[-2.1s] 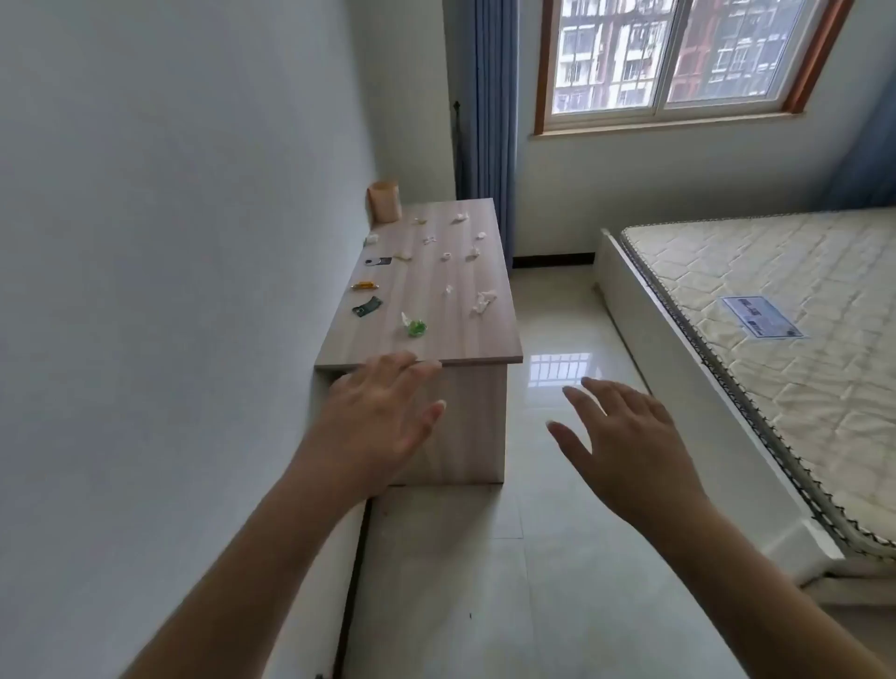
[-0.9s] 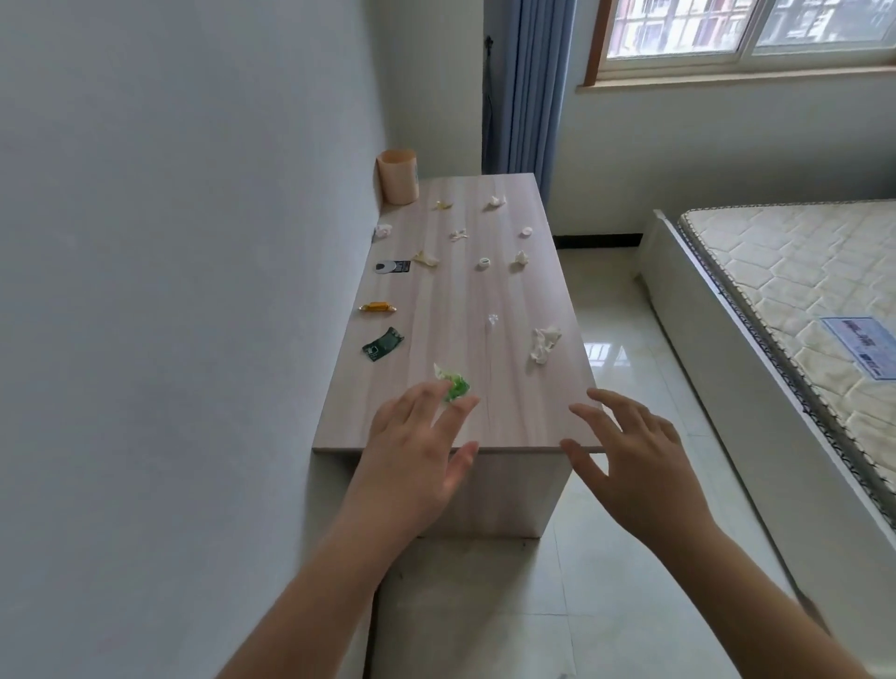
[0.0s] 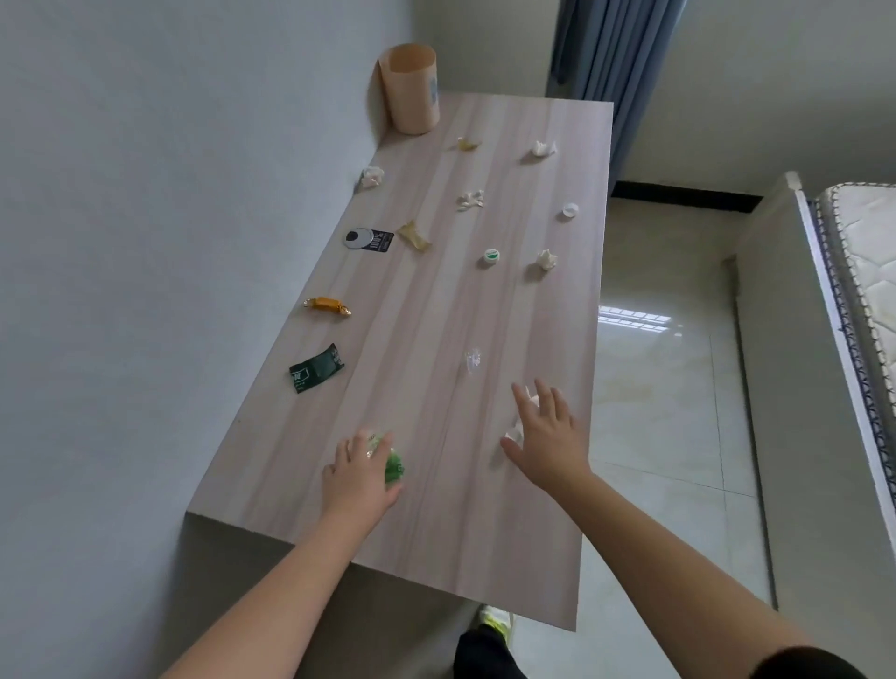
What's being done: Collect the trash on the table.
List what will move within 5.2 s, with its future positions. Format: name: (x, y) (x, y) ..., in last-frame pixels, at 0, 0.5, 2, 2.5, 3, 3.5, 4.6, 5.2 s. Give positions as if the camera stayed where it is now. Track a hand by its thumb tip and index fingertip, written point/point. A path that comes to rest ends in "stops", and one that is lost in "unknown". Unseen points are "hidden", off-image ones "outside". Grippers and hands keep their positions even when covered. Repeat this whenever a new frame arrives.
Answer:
bright green wrapper: (392, 465) (382, 490) hidden hidden hidden hidden hidden hidden
dark green packet: (316, 368) (316, 368) (338, 362) (353, 375) (439, 414) (656, 571) outside (850, 321)
left hand: (403, 482)/(390, 434) (381, 493)/(373, 478) (341, 374)/(331, 363) (351, 379)/(352, 362) (444, 412)/(430, 418) (685, 581)/(639, 574) outside (866, 313)/(842, 321)
right hand: (505, 435)/(521, 384) (528, 439)/(524, 435) (465, 358)/(469, 358) (479, 396)/(479, 418) (553, 465)/(554, 489) (860, 678)/outside outside outside

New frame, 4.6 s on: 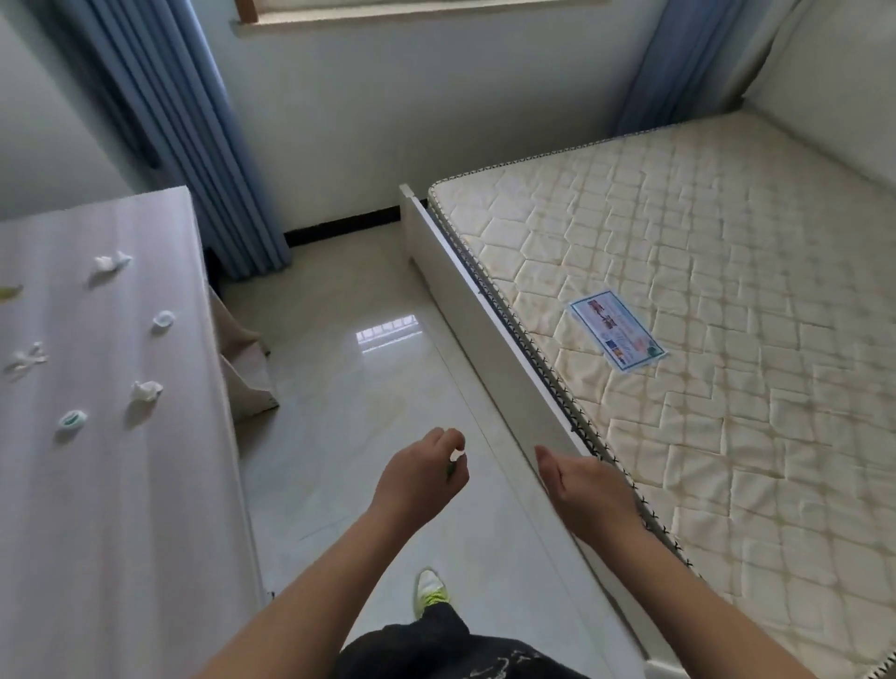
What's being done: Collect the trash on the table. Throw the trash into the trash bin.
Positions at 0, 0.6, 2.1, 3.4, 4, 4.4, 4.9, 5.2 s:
bright green wrapper: hidden hidden (95, 215) hidden hidden outside hidden hidden
dark green packet: (454, 466) (381, 357) hidden hidden outside outside outside outside
left hand: (459, 455)/(457, 447) (388, 327)/(377, 341) (99, 202)/(100, 216) outside outside outside outside outside
right hand: (542, 450)/(564, 486) (462, 316)/(464, 319) (173, 173)/(185, 171) outside outside outside outside (48, 238)/(14, 255)

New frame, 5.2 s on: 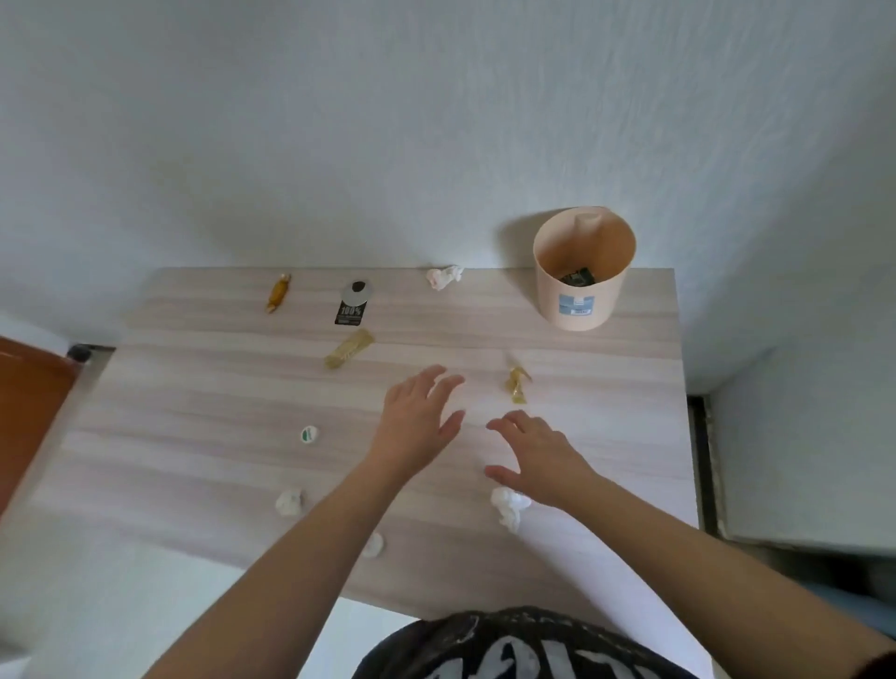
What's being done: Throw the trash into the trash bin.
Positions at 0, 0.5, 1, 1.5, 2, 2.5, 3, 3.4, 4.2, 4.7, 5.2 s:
left hand: (459, 413)/(456, 381) (382, 547)/(372, 509) (374, 521)/(370, 515) (373, 420)/(381, 407) (422, 405)/(393, 380) (399, 398)/(392, 399) (375, 382)/(375, 389) (440, 335)/(437, 345) (544, 201)/(534, 229) (588, 233)/(580, 235) (598, 253)/(594, 233)
right hand: (485, 467)/(490, 421) (493, 520)/(491, 485) (514, 462)/(513, 478) (510, 376)/(520, 360) (497, 385)/(521, 374) (500, 382)/(518, 381) (508, 376)/(515, 391) (566, 337)/(569, 371) (570, 240)/(568, 228) (631, 261)/(632, 244) (654, 285)/(656, 266)

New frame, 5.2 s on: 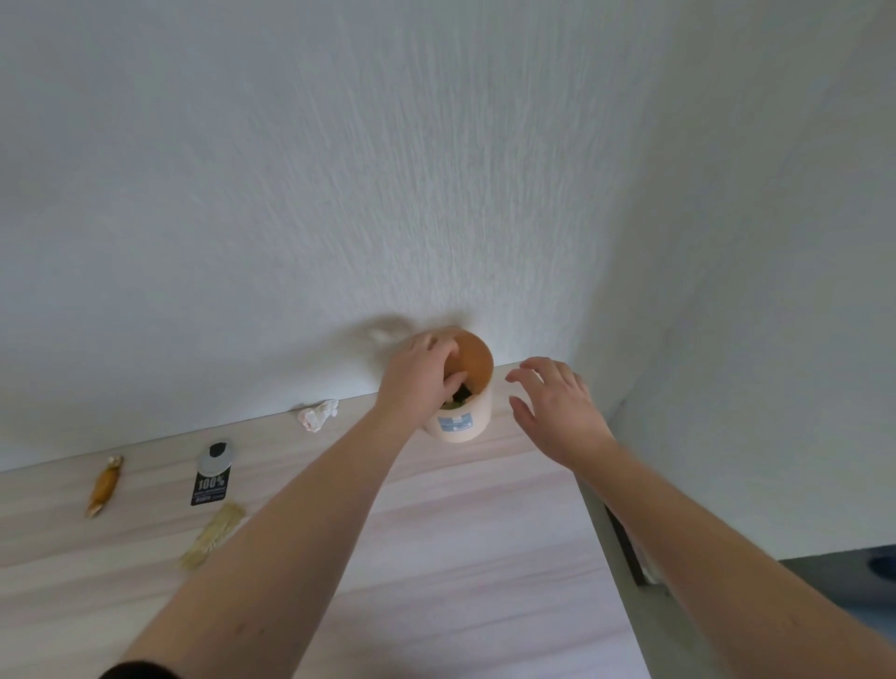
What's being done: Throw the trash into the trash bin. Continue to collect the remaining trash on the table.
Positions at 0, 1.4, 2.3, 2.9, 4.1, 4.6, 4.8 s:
left hand: (462, 374)/(454, 355) outside outside outside outside outside outside
right hand: (517, 398)/(514, 378) outside outside outside outside outside/(179, 670) outside/(186, 676)

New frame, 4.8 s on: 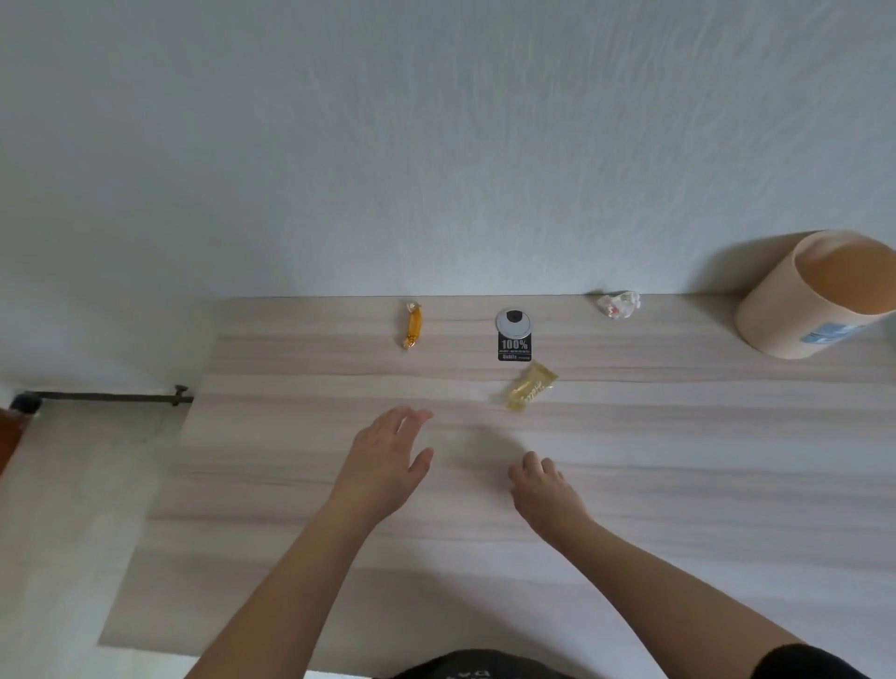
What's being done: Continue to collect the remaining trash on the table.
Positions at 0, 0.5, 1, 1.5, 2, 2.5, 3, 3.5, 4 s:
orange wrapped candy: (413, 325) (413, 325) (413, 325) (429, 330) (439, 359) (495, 353) (564, 347) (585, 328) (562, 338)
flat pale gold wrapper: (531, 386) (531, 386) (522, 392) (517, 405) (552, 435) (607, 436) (661, 415) (647, 344) hidden
crumpled pink-stained tissue: (619, 304) (619, 304) (619, 304) (619, 304) (619, 304) (619, 304) (619, 304) (619, 304) (623, 326)
left hand: (428, 446)/(427, 411) (427, 363)/(428, 335) (421, 346)/(424, 313) (414, 359)/(431, 335) (418, 381)/(440, 363) (479, 370)/(504, 348) (558, 349)/(560, 344) (598, 331)/(584, 328) (575, 346)/(562, 338)
right hand: (540, 517)/(533, 498) (549, 403)/(561, 423) (518, 379)/(534, 362) (516, 389)/(535, 389) (539, 405)/(564, 420) (610, 405)/(618, 421) (655, 371)/(689, 406) (625, 315)/(642, 296) (615, 331)/(632, 333)

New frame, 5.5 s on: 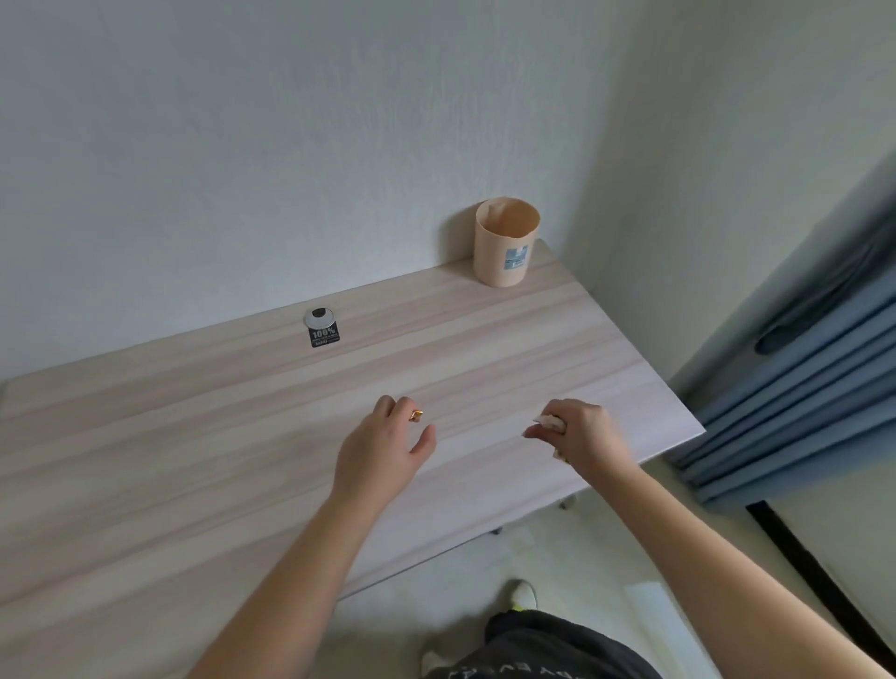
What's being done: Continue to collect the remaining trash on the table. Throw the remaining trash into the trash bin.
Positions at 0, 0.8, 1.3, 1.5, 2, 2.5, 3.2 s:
orange wrapped candy: (416, 414) (610, 368) (558, 354) (534, 329) (523, 278) (512, 246) (505, 219)
flat pale gold wrapper: (559, 454) hidden hidden hidden (596, 286) hidden hidden
crumpled pink-stained tissue: (550, 423) (724, 399) (663, 347) (629, 324) (590, 266) (520, 207) hidden
left hand: (428, 428)/(410, 418) (622, 380)/(604, 373) (561, 357)/(556, 360) (538, 331)/(531, 332) (529, 276)/(520, 278) (516, 246)/(511, 247) (510, 220)/(503, 221)
right hand: (524, 433)/(546, 436) (716, 387)/(742, 404) (658, 342)/(656, 339) (627, 321)/(628, 320) (582, 260)/(589, 265) (513, 199)/(516, 203) (519, 208)/(517, 210)

